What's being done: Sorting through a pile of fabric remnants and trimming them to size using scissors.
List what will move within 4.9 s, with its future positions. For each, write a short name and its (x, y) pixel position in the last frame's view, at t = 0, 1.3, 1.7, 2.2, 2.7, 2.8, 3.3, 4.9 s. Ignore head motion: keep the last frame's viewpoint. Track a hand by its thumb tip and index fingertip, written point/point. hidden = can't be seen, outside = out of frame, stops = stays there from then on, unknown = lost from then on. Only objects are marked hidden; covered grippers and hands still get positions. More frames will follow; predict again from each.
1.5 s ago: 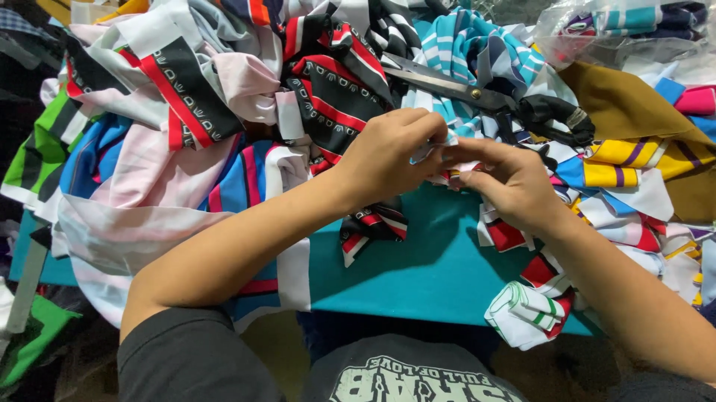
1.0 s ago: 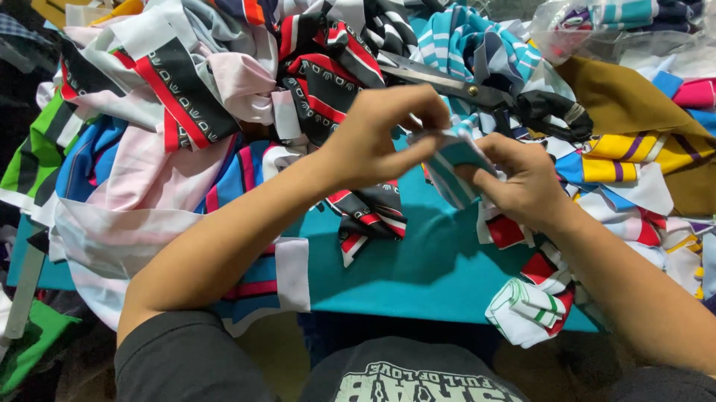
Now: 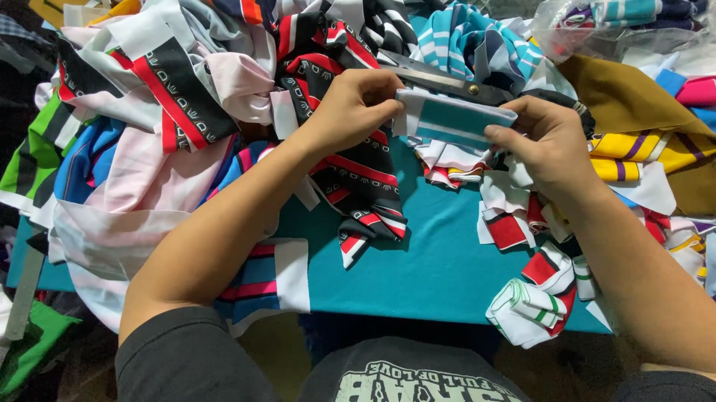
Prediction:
teal and white striped fabric band: (453, 121) (446, 171) (440, 165) (445, 164) (438, 163) (445, 168) (459, 156) (457, 152)
left hand: (401, 103)/(407, 104) (447, 170)/(444, 164) (432, 167)/(446, 153) (439, 179)/(461, 142) (428, 174)/(445, 155) (435, 176)/(445, 159) (452, 169)/(454, 156) (446, 156)/(454, 137)
right hand: (487, 134)/(487, 120) (445, 169)/(466, 152) (451, 170)/(469, 141) (448, 171)/(452, 164) (449, 169)/(448, 159) (453, 164)/(452, 153) (451, 156)/(453, 151) (453, 160)/(447, 148)

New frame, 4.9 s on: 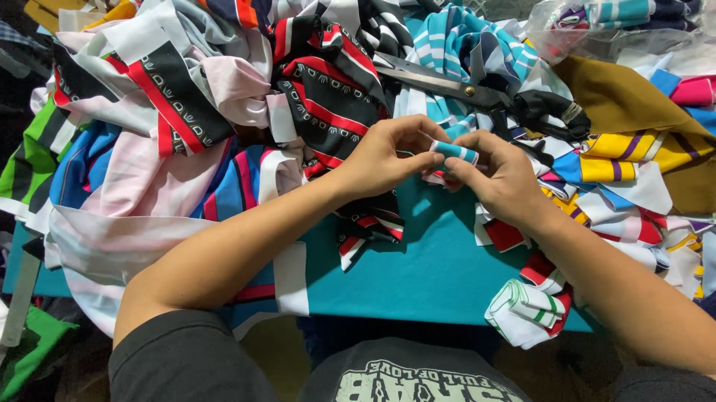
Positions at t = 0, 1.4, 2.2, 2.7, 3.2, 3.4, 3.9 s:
teal and white striped fabric band: (454, 153) (621, 21) hidden hidden hidden hidden hidden
left hand: (443, 156)/(451, 138) (439, 169)/(444, 162) (441, 170)/(444, 169) (629, 331)/(677, 300) (564, 312)/(613, 288) (582, 319)/(605, 281) (573, 325)/(603, 279)
right hand: (450, 161)/(444, 149) (617, 15)/(624, 13) (557, 107)/(555, 71) (407, 70)/(406, 34) (389, 76)/(382, 63) stops

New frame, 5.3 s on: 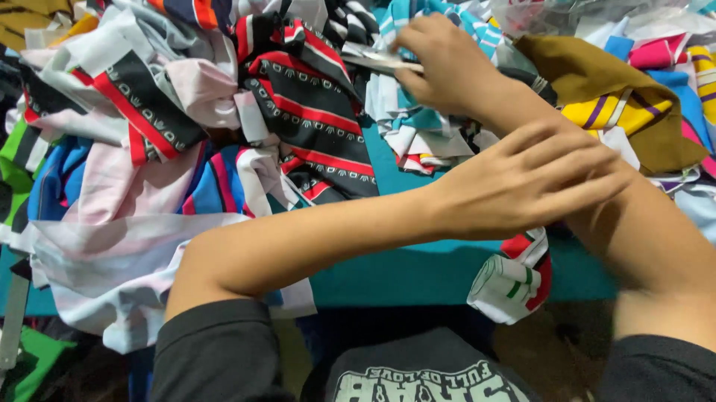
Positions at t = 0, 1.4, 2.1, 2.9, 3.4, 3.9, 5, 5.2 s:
red fabric band with black and white edge: (540, 279) (430, 78) (430, 74) (430, 74) (430, 74) (426, 79) (437, 84) (446, 83)
white fabric piece with green stripes: (503, 287) (457, 108) (458, 95) (444, 100) stops
bunch of red and white fabric scraps: hidden (502, 189) (496, 181) (466, 189) stops
left hand: (572, 207)/(607, 184) (480, 204)/(511, 163) (478, 187)/(499, 161) (476, 183)/(497, 166) (492, 202)/(501, 187) (490, 200)/(480, 190) (420, 123)/(429, 100) (385, 114)/(389, 109)
right hand: (399, 66)/(395, 52) (538, 261)/(548, 228) (493, 322)/(482, 317) unknown

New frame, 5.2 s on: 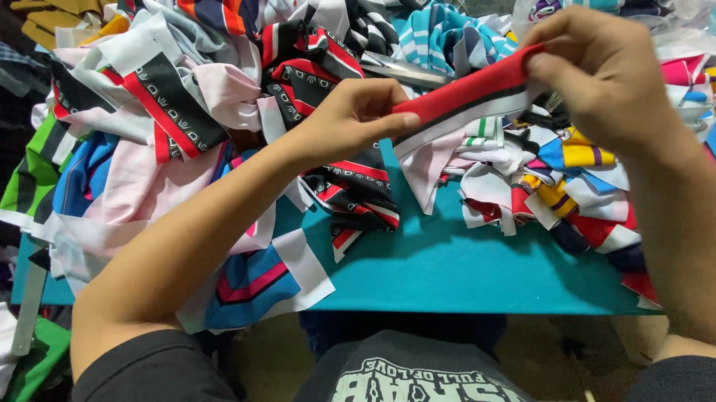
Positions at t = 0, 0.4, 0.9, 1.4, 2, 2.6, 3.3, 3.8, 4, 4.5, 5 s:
red fabric band with black and white edge: (468, 100) (430, 135) (435, 98) (443, 142) (420, 127) (430, 150) (428, 158) (434, 159) (431, 152) (432, 145) (441, 162)
left hand: (408, 128)/(411, 123) (404, 136)/(423, 84) (384, 98)/(397, 69) (440, 176)/(429, 140) (412, 136)/(406, 139) (423, 156)/(422, 156) (411, 128)/(405, 136) (421, 163)/(431, 145) (413, 134)/(419, 126) (406, 119)/(412, 112) (397, 121)/(410, 106)
right hand: (536, 65)/(524, 46) (452, 139)/(469, 122) (455, 134)/(449, 111) (455, 159)/(435, 133) (454, 156)/(435, 145) (419, 183)/(412, 160) (437, 169)/(441, 161) (440, 157)/(431, 152) (437, 160)/(431, 155) (461, 159)/(449, 160) (493, 186)/(459, 151)

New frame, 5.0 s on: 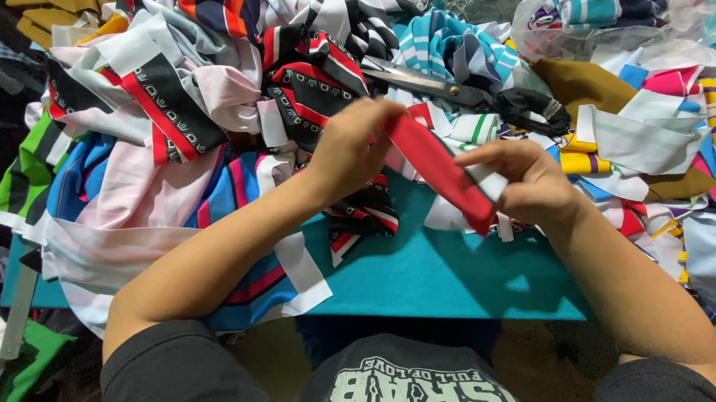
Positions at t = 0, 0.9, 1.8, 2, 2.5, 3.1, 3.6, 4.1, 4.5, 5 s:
red fabric band with black and white edge: (443, 168) (396, 141) (429, 217) (423, 208) (423, 209) (376, 193) (381, 158) stops
red fabric band with pale pink reverse: (447, 214) (447, 214) (447, 214) (447, 214) (447, 214) (431, 195) (426, 151) (434, 144) (437, 139) (438, 138)
left hand: (399, 126)/(413, 112) (373, 127)/(396, 104) (418, 207)/(428, 199) (419, 210)/(428, 193) (427, 210)/(437, 177) (400, 174)/(419, 169) (388, 148)/(401, 122) (413, 211)/(428, 209) (409, 148)/(418, 144) (410, 137)/(420, 139)
right hand: (494, 193)/(461, 158) (439, 183)/(421, 160) (442, 214)/(433, 217) (430, 190)/(433, 197) (436, 207)/(452, 197) (422, 197)/(426, 151) (438, 156)/(428, 161) (449, 143)/(453, 127) (458, 135)/(457, 118) (467, 134)/(480, 93)

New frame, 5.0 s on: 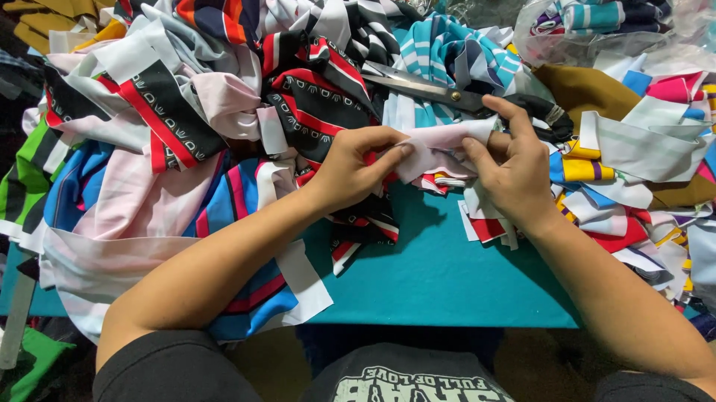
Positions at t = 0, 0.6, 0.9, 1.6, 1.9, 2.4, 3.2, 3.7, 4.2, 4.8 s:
red fabric band with pale pink reverse: (440, 145) (439, 176) (438, 170) (435, 171) (434, 173) (442, 156) (432, 176) (431, 182) (428, 188) (421, 187)
left hand: (411, 145)/(421, 147) (426, 191)/(430, 195) (422, 182)/(425, 179) (422, 182)/(428, 176) (422, 181)/(427, 178) (418, 162)/(426, 160) (424, 171)/(429, 161) (427, 174)/(424, 164) (432, 181)/(441, 154) (428, 179)/(418, 170)
right hand: (469, 140)/(481, 100) (452, 186)/(448, 179) (445, 175)/(451, 143) (441, 174)/(442, 150) (437, 172)/(433, 158) (446, 155)/(444, 148) (440, 173)/(430, 160) (444, 166)/(435, 157) (435, 172)/(430, 168) (428, 185)/(422, 172)

